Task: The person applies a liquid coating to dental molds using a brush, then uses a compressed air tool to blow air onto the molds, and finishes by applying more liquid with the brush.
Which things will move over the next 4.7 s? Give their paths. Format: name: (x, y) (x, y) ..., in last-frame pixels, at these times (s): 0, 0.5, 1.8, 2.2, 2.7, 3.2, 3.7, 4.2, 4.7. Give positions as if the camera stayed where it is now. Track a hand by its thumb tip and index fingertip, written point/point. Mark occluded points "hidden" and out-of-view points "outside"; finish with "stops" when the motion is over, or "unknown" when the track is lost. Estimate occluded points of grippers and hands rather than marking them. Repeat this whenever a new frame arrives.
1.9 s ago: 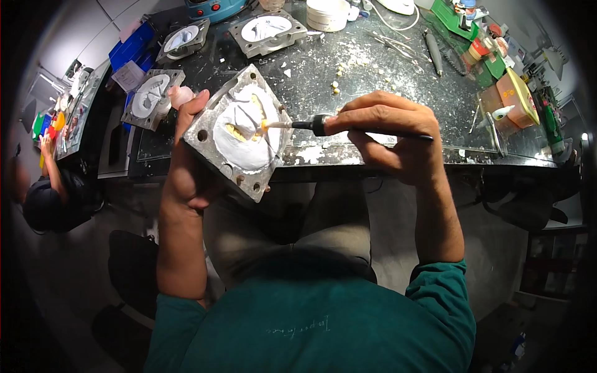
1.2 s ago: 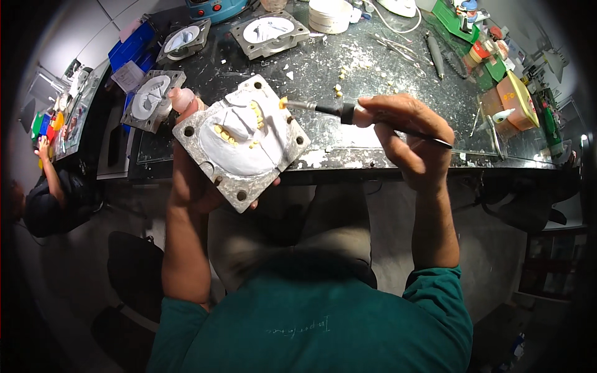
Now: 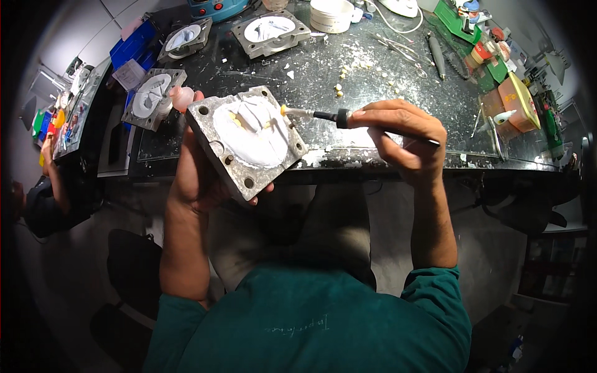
metal dental flask with white plaster mold and teeth: (247, 142) (244, 141) (267, 135) (262, 128) (256, 135) (244, 135) stops
black-handled brush with bottle cap collar: (343, 118) (320, 121) (309, 120) (326, 183) (327, 189) (327, 142) (319, 156) (316, 132) (316, 142)
left hand: (183, 104)/(255, 99) (180, 107)/(245, 95) (253, 187)/(283, 107) (257, 184)/(278, 113) (182, 157)/(240, 100) (175, 158)/(214, 112) (182, 138)/(224, 97) (190, 136)/(220, 95) (187, 135)/(219, 97)
right hand: (369, 132)/(353, 115) (354, 135)/(338, 119) (354, 139)/(338, 112) (352, 189)/(338, 181) (349, 201)/(343, 185) (364, 158)/(346, 142) (367, 170)/(337, 152) (359, 146)/(336, 131) (364, 145)/(340, 132)

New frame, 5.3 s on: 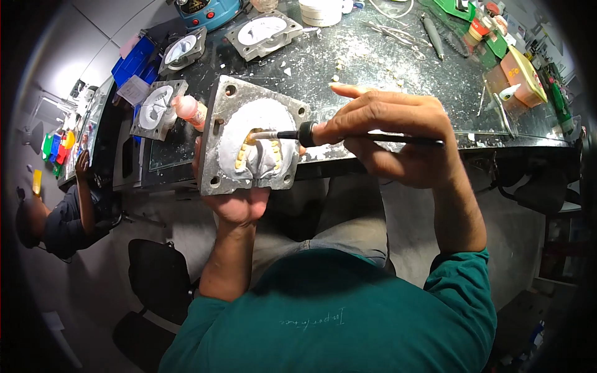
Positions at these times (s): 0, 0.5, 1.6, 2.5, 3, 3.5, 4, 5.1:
metal dental flask with white plaster mold and teeth: (254, 138) (241, 149) (234, 155) (236, 146) (242, 140) (243, 139) (223, 145) (237, 141)
black-handled brush with bottle cap collar: (307, 134) (327, 154) (285, 127) (294, 120) (290, 122) (311, 96) (378, 136) (354, 176)
left hand: (194, 155)/(223, 119) (192, 174)/(210, 118) (229, 190)/(197, 164) (184, 179)/(205, 127) (191, 165)/(217, 119) (191, 160)/(219, 116) (176, 163)/(208, 107) (199, 188)/(222, 115)
right hand: (352, 143)/(328, 132) (368, 144)/(349, 137) (315, 99)/(309, 107) (333, 97)/(319, 107) (324, 111)/(318, 104) (367, 86)/(337, 82) (396, 176)/(377, 142) (384, 190)/(366, 178)

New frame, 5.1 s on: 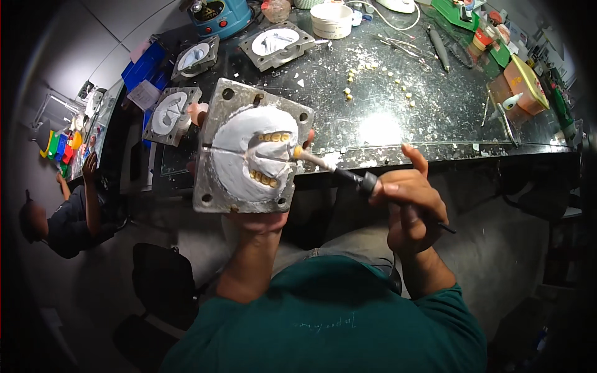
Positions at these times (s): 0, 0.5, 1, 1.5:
metal dental flask with white plaster mold and teeth: (253, 149) (247, 177) (245, 175) (218, 203)
black-handled brush with bottle cap collar: (368, 185) (352, 185) (368, 181) (178, 69)
left hand: (215, 194)/(238, 123) (176, 211)/(183, 129) (184, 191)/(205, 135) (175, 221)/(202, 175)
right hand: (396, 198)/(379, 187) (395, 203)/(369, 190) (430, 184)/(391, 172) (152, 54)/(178, 46)

